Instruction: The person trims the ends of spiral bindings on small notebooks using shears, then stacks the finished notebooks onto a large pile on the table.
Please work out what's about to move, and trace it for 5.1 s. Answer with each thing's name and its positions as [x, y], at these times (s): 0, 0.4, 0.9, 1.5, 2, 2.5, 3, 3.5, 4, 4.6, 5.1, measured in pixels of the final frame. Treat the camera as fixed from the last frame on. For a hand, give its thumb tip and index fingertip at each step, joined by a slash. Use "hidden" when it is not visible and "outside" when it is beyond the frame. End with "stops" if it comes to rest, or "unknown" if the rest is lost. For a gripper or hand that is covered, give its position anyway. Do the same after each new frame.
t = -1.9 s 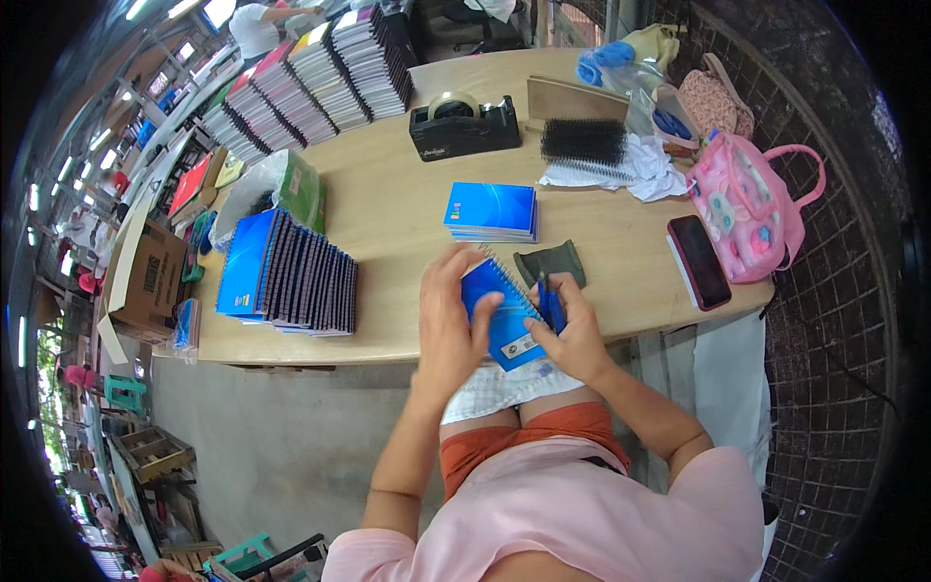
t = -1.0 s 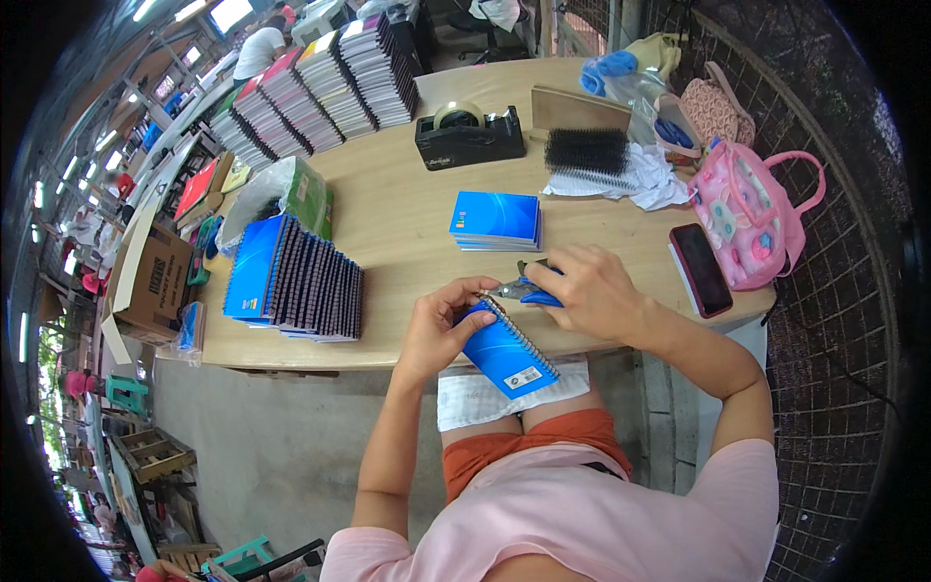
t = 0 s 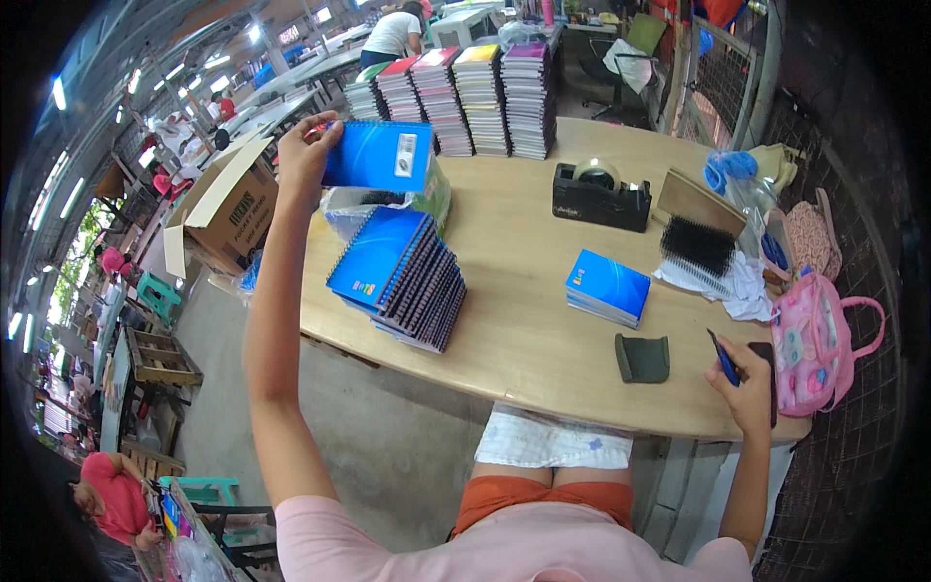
small blue notebook: [375, 156] [343, 161] [375, 241] [379, 250] stops
small blue notebook: [610, 284] [610, 284] [610, 284] [610, 284] [578, 284] [583, 369] stops
blue-handled shears: [724, 359] [714, 363] [711, 382] [715, 375] stops
black spiral coil: hidden hidden hidden hidden hidden [659, 316] [635, 365] [630, 376] [631, 375] [630, 370] [629, 383]
left hand: [341, 123]/[334, 113] [314, 145]/[317, 141] [377, 297]/[387, 260] [563, 267]/[548, 248] [543, 270]/[537, 239] [568, 363]/[555, 354] [572, 365]/[558, 356] [571, 363]/[557, 355] [571, 361]/[556, 354] [574, 362]/[558, 356] [569, 370]/[560, 359]
right hand: [707, 375]/[717, 340] [700, 382]/[708, 357] [695, 399]/[706, 369] [684, 318]/[687, 303] [693, 270]/[696, 267] [659, 326]/[653, 313] [639, 369]/[636, 358] [635, 379]/[634, 368] [635, 378]/[635, 365] [618, 378]/[626, 365] [625, 354]/[641, 340]

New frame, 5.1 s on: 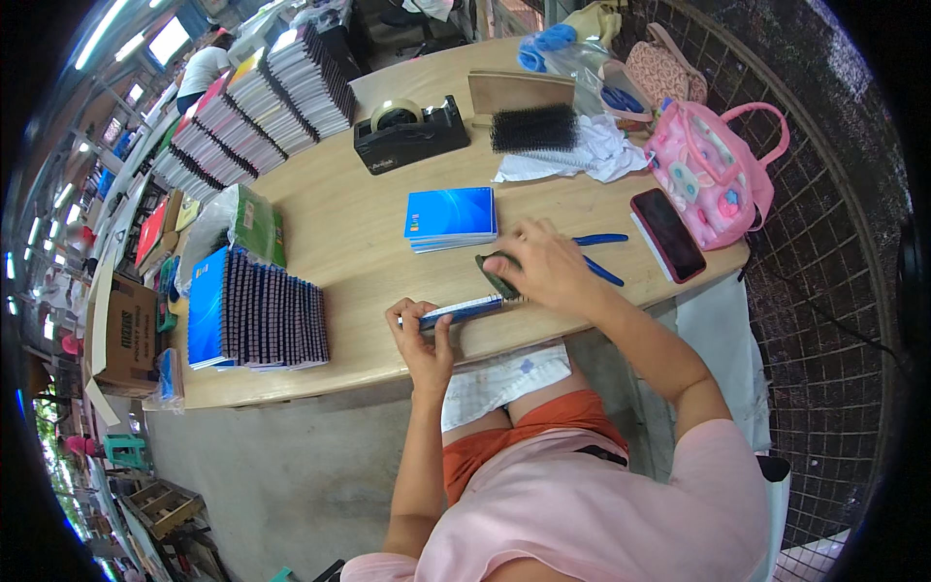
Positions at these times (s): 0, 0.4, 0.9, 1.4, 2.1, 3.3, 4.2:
small blue notebook: [461, 311] [460, 310] [467, 317] [491, 309] [499, 312] [507, 322] [503, 319]
blue-handled shears: [598, 253] [598, 253] [598, 253] [598, 253] [598, 253] [598, 253] [534, 269]
dark green rubber pad: [500, 274] [500, 274] [521, 262] [514, 292] [500, 270] [577, 207] [585, 197]
black spiral coil: [512, 300] [488, 296] [555, 299] [552, 316] [529, 299] [517, 294] [503, 287]
left hand: [447, 315]/[431, 310] [465, 307]/[425, 305] [477, 315]/[434, 305] [501, 309]/[457, 294] [468, 304]/[431, 278] [474, 301]/[428, 257] [473, 300]/[434, 259]
right hand: [490, 274]/[504, 251] [486, 313]/[491, 291] [521, 268]/[497, 257] [513, 285]/[513, 278] [502, 271]/[509, 262] [556, 240]/[563, 209] [528, 297]/[527, 252]

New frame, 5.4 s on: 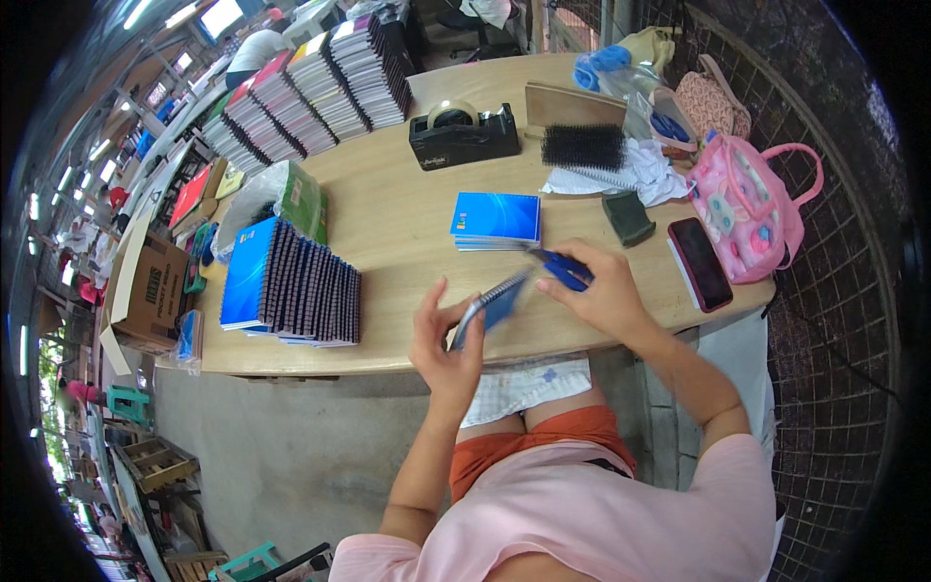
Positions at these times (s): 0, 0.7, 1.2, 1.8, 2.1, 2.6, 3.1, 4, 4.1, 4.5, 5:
small blue notebook: [492, 307] [513, 340] [510, 352] [509, 349] [448, 340] [228, 187] [191, 219] [292, 289] [214, 263] [244, 266] [244, 266]
blue-handled shears: [560, 265] [562, 283] [539, 290] [521, 289] [525, 270] [603, 264] [564, 278] [313, 358] [396, 333] [582, 273] [635, 252]
black spiral coil: [498, 288] [527, 321] [525, 334] [527, 328] [458, 314] [221, 165] [195, 195] [183, 243] [182, 249] hidden hidden
left hand: [485, 319]/[445, 280] [495, 304]/[500, 265] [497, 316]/[501, 271] [493, 307]/[485, 275] [418, 304]/[408, 270] [194, 178]/[175, 171] [154, 250]/[157, 227] [258, 321]/[240, 289] [191, 280]/[181, 257] [201, 277]/[187, 252] [470, 201]/[458, 201]
right hand: [540, 286]/[548, 259] [549, 307]/[550, 261] [542, 312]/[532, 278] [535, 308]/[520, 270] [564, 300]/[556, 251] [625, 291]/[625, 265] [604, 304]/[599, 274] [494, 334]/[500, 291] [525, 305]/[530, 269] [600, 289]/[612, 248] [590, 179]/[590, 174]

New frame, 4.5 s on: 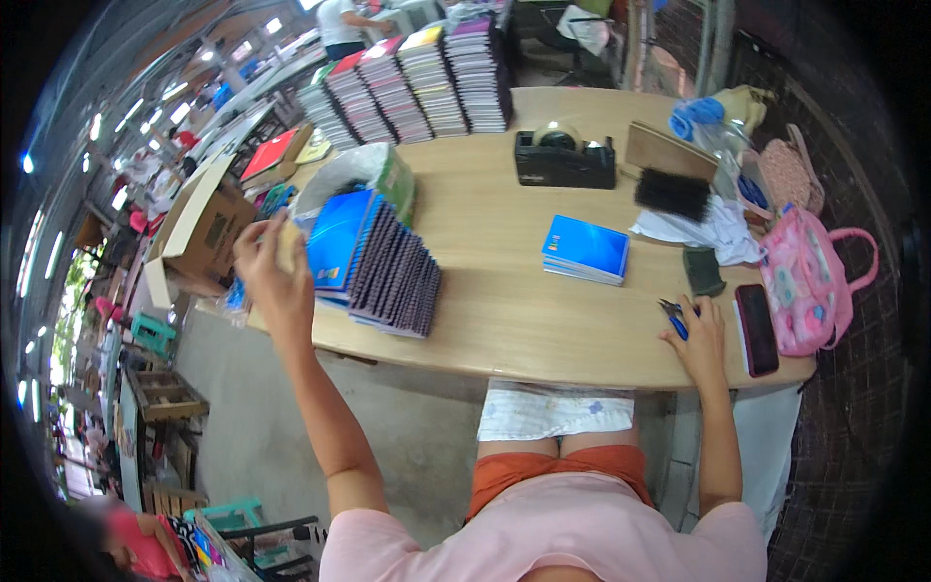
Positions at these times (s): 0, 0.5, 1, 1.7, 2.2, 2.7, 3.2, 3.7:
small blue notebook: [586, 244] [572, 242] [575, 328] [584, 328] [585, 328] [583, 330] [584, 336] [589, 337]
blue-handled shears: [675, 317] [729, 308] stops
dark green rubber pad: [703, 271] [703, 271] [703, 271] [703, 271] [703, 271] [703, 271] [637, 327] [634, 312]
black spiral coil: hidden hidden [658, 250] [643, 326] [665, 332] [641, 329] [659, 357] [652, 358]
left hand: [288, 237]/[278, 209] [557, 225]/[545, 222] [540, 327]/[551, 306] [569, 322]/[563, 317] [570, 322]/[562, 317] [571, 325]/[562, 320] [589, 338]/[564, 321] [594, 337]/[564, 313]
right hand: [663, 335]/[682, 298] [672, 227]/[673, 223] [669, 263]/[657, 247] [635, 330]/[632, 321] [632, 331]/[633, 322] [641, 321]/[632, 292] [649, 341]/[631, 331] [640, 308]/[628, 309]

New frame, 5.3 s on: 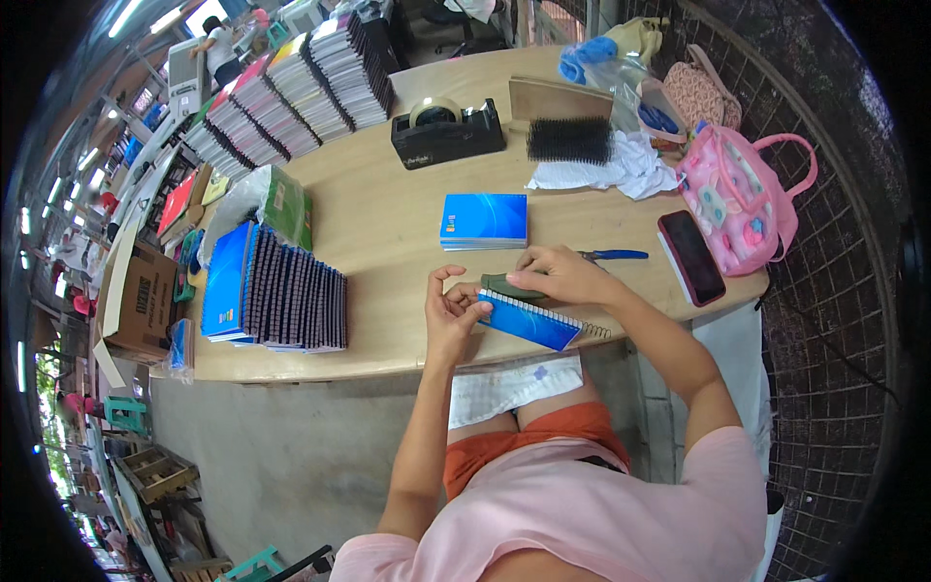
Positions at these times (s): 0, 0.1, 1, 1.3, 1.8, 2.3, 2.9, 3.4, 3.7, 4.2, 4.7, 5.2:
small blue notebook: [527, 322] [527, 323] [513, 327] [516, 331] [517, 326] [502, 312] [497, 346] [497, 343] [499, 341] [314, 261] [226, 187] [227, 273]
blue-handled shears: [611, 256] [611, 256] [600, 274] [527, 290] [512, 293] [543, 293] [510, 284] [503, 285] [507, 287] [594, 253] [623, 261] [576, 301]
dark green rubber pad: [509, 285] [515, 285] [641, 229] [646, 268] stops
black spiral coil: [545, 311] [546, 312] [528, 305] [533, 309] [525, 306] [518, 279] [505, 326] [505, 323] [507, 318] [296, 221] [214, 161] hidden
left hand: [490, 303]/[461, 269] [490, 304]/[461, 269] [479, 303]/[440, 260] [481, 306]/[444, 261] [482, 303]/[441, 262] [487, 301]/[468, 274] [477, 304]/[475, 260] [473, 301]/[461, 268] [478, 301]/[465, 268] [231, 215]/[223, 197] [177, 177]/[185, 167] [246, 332]/[240, 303]
right hand: [511, 278]/[513, 278] [514, 277]/[519, 282] [596, 286]/[610, 247] [545, 295]/[535, 259] [527, 302]/[523, 275] [522, 323]/[526, 291] [528, 292]/[519, 256] [533, 274]/[513, 247] [535, 282]/[517, 257] [590, 280]/[590, 223] [623, 285]/[625, 241] [583, 320]/[583, 277]

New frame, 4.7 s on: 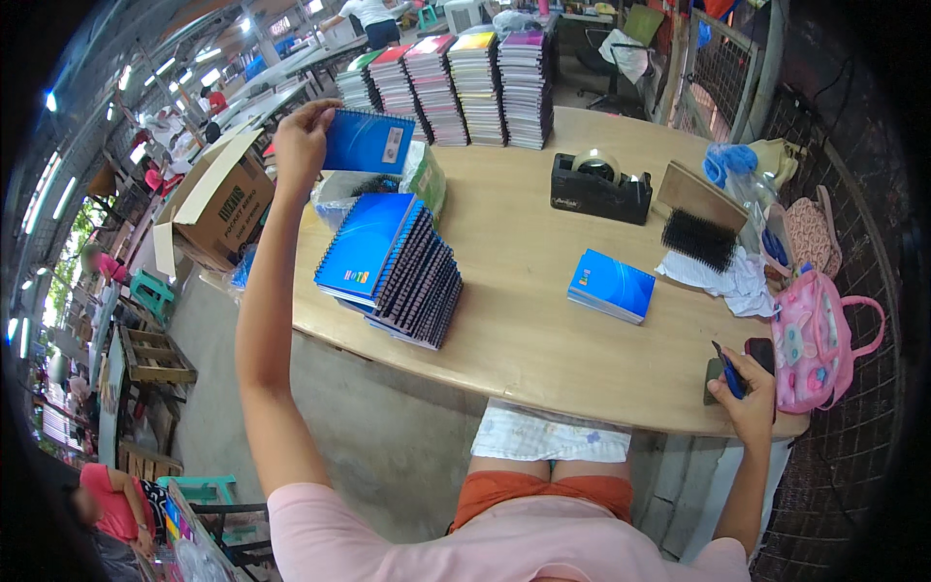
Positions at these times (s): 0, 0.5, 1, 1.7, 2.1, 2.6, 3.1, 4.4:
small blue notebook: [367, 143] [354, 234] stops
small blue notebook: [612, 282] [612, 282] [597, 278] [580, 355] [591, 362] [591, 364] [593, 363] [581, 370]
blue-handled shears: [729, 372] [672, 390] [675, 372] stops
dark green rubber pad: [716, 381] [716, 381] [716, 381] [716, 381] [716, 381] [716, 381] [716, 381] [646, 359]
black spiral coil: hidden hidden hidden hidden [649, 357] [638, 374] [645, 371] [636, 381]
left hand: [327, 110]/[338, 104] [360, 302]/[371, 272] [573, 259]/[558, 244] [535, 353]/[552, 327] [574, 352]/[568, 347] [575, 352]/[570, 347] [578, 355]/[572, 351] [588, 376]/[559, 351]
right hand: [709, 389]/[722, 351] [659, 406]/[673, 369] [682, 318]/[686, 300] [700, 250]/[700, 238] [654, 361]/[649, 350] [638, 379]/[637, 370] [632, 377]/[639, 367] [652, 379]/[636, 362]

